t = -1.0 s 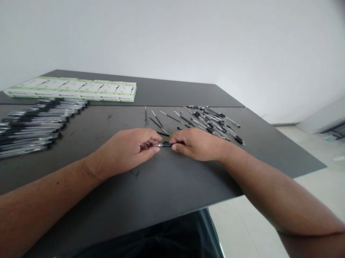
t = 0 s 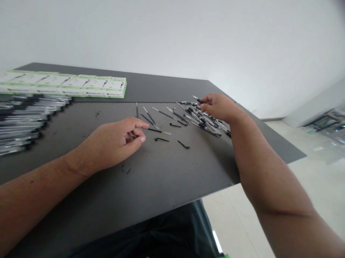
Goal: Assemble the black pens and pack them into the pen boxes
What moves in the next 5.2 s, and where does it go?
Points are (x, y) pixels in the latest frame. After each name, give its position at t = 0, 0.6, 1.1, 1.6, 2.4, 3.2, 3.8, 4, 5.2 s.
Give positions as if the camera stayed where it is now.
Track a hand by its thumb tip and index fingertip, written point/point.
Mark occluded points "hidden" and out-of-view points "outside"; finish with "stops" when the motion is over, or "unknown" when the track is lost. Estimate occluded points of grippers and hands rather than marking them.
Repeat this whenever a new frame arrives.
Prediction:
black gel pen: (202, 101) (215, 107) (214, 105) (214, 104) hidden hidden hidden (217, 97) (161, 132)
left hand: (143, 139)/(146, 128) (145, 139)/(145, 132) (144, 140)/(144, 134) (143, 140)/(143, 134) (142, 142)/(143, 136) stops
right hand: (201, 108)/(199, 107) (213, 115)/(213, 117) (210, 117)/(210, 120) (213, 110)/(213, 114) (212, 113)/(212, 117) (210, 113)/(211, 113) (210, 113)/(211, 115) (212, 101)/(210, 104) (156, 143)/(158, 139)

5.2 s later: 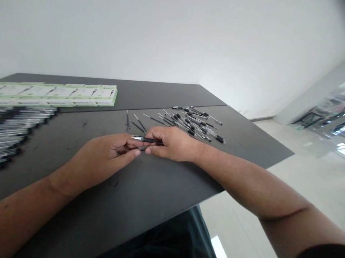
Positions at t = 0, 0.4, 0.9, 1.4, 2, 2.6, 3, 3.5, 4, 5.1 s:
clear pen cap: hidden (139, 143) (134, 136) (135, 137) (141, 143) (141, 145) (141, 146) (133, 139) stops
right hand: (146, 152)/(148, 147) (151, 147)/(151, 143) (158, 137)/(153, 141) (158, 138)/(153, 141) (156, 143)/(151, 145) (155, 145)/(152, 148) (156, 147)/(150, 148) (158, 142)/(156, 140) (156, 142)/(155, 142) (156, 142)/(153, 139)

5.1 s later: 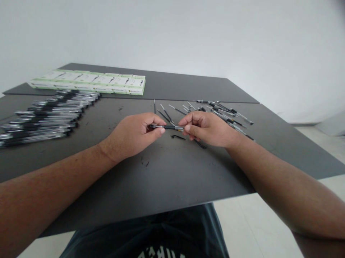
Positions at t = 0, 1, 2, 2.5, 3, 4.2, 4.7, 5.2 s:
black gel pen: (174, 128) (175, 131) (40, 156) (25, 145) (35, 143) hidden hidden hidden
clear pen barrel with black grip: hidden hidden hidden hidden hidden hidden (212, 125) (212, 95)
left hand: (161, 129)/(163, 127) (164, 133)/(168, 129) (24, 159)/(32, 157) (1, 150)/(11, 156) unknown
right hand: (183, 131)/(180, 128) (181, 133)/(178, 129) (187, 125)/(185, 121) (191, 120)/(190, 117) (200, 110)/(198, 107) (206, 116)/(203, 115) (207, 122)/(202, 118) (213, 96)/(208, 94)

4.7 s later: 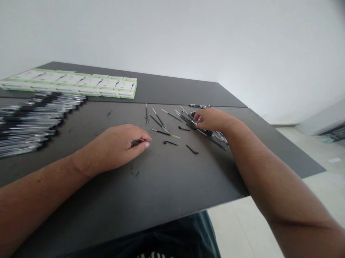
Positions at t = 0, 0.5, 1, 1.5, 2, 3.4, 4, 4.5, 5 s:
clear pen barrel with black grip: (204, 129) (204, 101) (191, 98) (194, 100) (201, 120) (199, 117) (195, 116) (187, 126) (184, 127)
black ink refill: hidden hidden hidden hidden (178, 118) (184, 119) (181, 123) (179, 126) (177, 126)
right hand: (199, 127)/(194, 123) (205, 102)/(200, 100) (189, 99)/(187, 100) (194, 111)/(187, 105) (204, 130)/(202, 128) (200, 124)/(201, 126) (198, 124)/(197, 127) (191, 133)/(191, 134) (190, 132)/(190, 135)

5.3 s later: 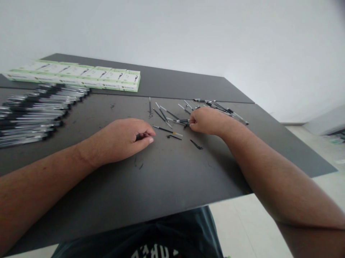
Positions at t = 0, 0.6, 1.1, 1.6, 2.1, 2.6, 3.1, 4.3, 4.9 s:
clear pen barrel with black grip: (187, 122) (175, 136) (171, 141) (170, 129) (171, 118) (171, 121) (170, 124) (166, 129) (166, 130)
black ink refill: (181, 120) (164, 129) (162, 137) (156, 130) (138, 110) (136, 106) (132, 103) (153, 126) hidden
left hand: (151, 139)/(152, 137) (151, 132)/(153, 133) (154, 136)/(153, 139) (154, 133)/(155, 136) (142, 106)/(145, 113) (137, 99)/(135, 104) (132, 94)/(128, 98) (153, 130)/(151, 128) (149, 131)/(146, 135)
right hand: (194, 126)/(194, 129) (183, 140)/(179, 140) (179, 141)/(178, 141) (164, 137)/(167, 129) (173, 122)/(173, 124) (174, 125)/(173, 127) (173, 127)/(171, 129) (172, 131)/(168, 132) (170, 131)/(165, 132)

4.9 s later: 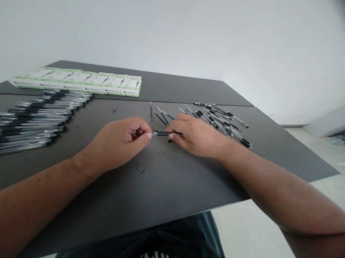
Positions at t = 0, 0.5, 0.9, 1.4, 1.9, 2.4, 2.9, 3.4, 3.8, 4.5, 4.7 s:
clear pen barrel with black grip: (167, 134) (165, 132) (164, 132) (165, 133) (169, 128) (167, 128) (160, 130) (154, 137) (158, 135) stops
left hand: (150, 135)/(147, 139) (148, 134)/(145, 138) (147, 135)/(144, 139) (148, 136)/(145, 138) (149, 134)/(146, 137) (148, 132)/(145, 135) (141, 126)/(138, 132) (137, 129)/(134, 138) (140, 131)/(136, 138) (141, 135)/(136, 140) (142, 134)/(136, 140)
right hand: (171, 135)/(166, 136) (170, 133)/(168, 134) (168, 133)/(167, 133) (169, 135)/(169, 136) (177, 130)/(170, 131) (175, 129)/(172, 130) (168, 134)/(163, 134) (161, 143)/(153, 139) (161, 138)/(162, 137) (162, 140)/(165, 140) (162, 138)/(164, 139)

